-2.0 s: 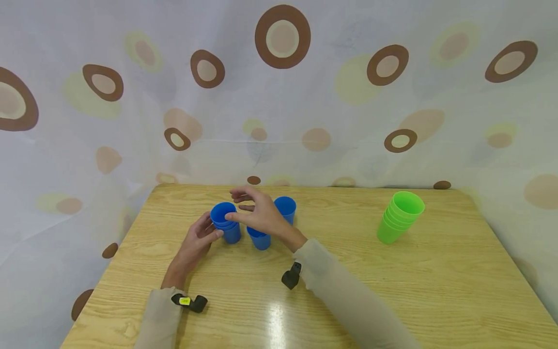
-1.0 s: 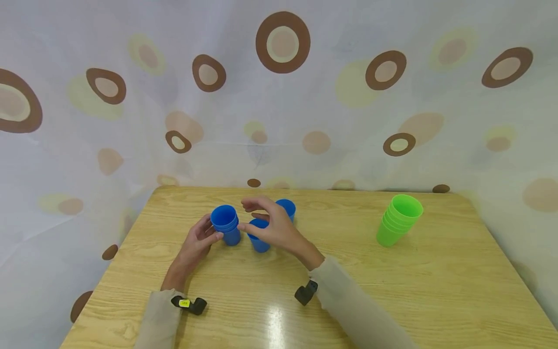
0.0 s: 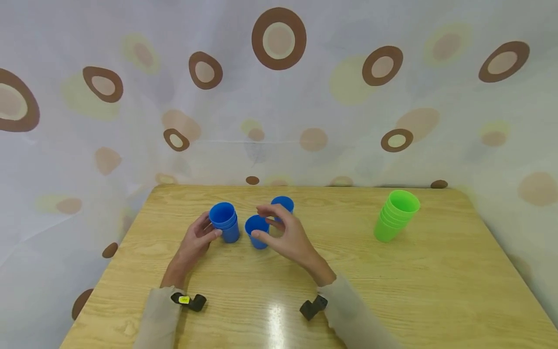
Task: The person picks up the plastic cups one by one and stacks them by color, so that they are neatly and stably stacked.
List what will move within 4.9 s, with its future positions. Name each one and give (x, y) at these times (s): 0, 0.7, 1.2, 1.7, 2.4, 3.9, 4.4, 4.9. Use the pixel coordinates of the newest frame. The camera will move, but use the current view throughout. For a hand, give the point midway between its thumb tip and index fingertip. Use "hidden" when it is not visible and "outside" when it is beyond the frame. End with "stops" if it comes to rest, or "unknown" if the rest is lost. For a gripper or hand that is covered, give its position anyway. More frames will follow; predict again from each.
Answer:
blue plastic cup: (257, 232) (257, 232) (257, 232) (257, 232) (257, 233) (253, 229) (251, 221) (246, 212)
right hand: (263, 220) (269, 222) (270, 224) (266, 225) (266, 226) (262, 223) (259, 216) (255, 206)

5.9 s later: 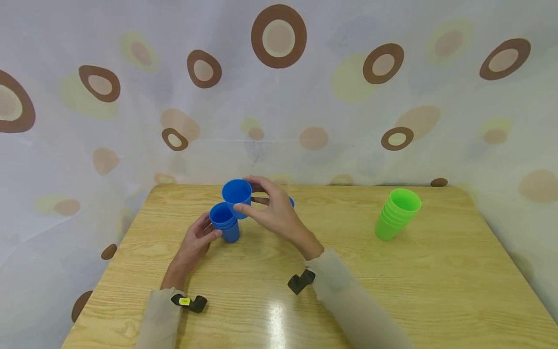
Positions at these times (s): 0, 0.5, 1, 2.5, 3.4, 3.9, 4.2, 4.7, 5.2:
blue plastic cup: (238, 198) (232, 193) (227, 193) (221, 213) stops
right hand: (247, 192) (241, 188) (238, 188) (238, 198) (252, 203) (268, 203) (279, 200) (298, 196) (298, 201)

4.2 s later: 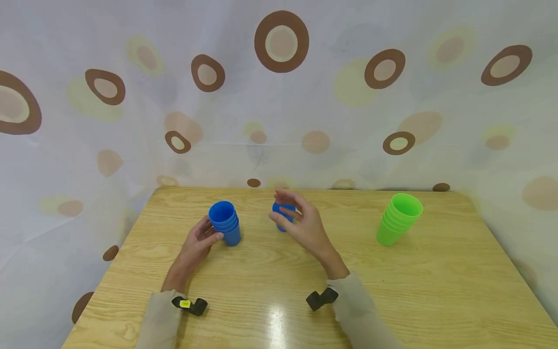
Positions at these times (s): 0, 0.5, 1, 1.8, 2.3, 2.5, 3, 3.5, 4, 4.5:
blue plastic cup: (283, 215) (283, 215) (283, 215) (284, 215) (283, 214) (283, 214) (286, 212) (287, 209) (284, 210) (273, 210)
right hand: (281, 203) (300, 199) (300, 204) (292, 209) (291, 207) (291, 208) (293, 207) (292, 206) (289, 207) (284, 207)

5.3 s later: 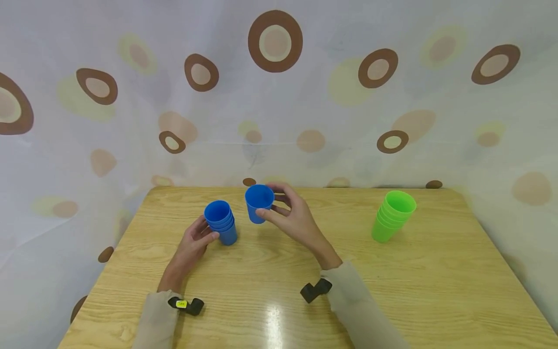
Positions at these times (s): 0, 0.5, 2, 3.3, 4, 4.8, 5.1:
blue plastic cup: (259, 203) (251, 199) (226, 189) (214, 198) (216, 210) stops
left hand: (225, 220) (226, 220) (226, 220) (225, 219) (226, 219) (214, 217) (200, 207)
right hand: (270, 198) (261, 193) (237, 183) (225, 189) (228, 194) (253, 193) (281, 186)

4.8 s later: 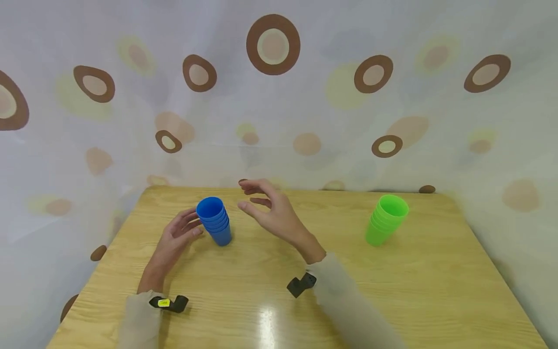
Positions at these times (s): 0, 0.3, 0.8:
left hand: (209, 217) (196, 207) (185, 195)
right hand: (249, 193) (277, 187) (323, 187)

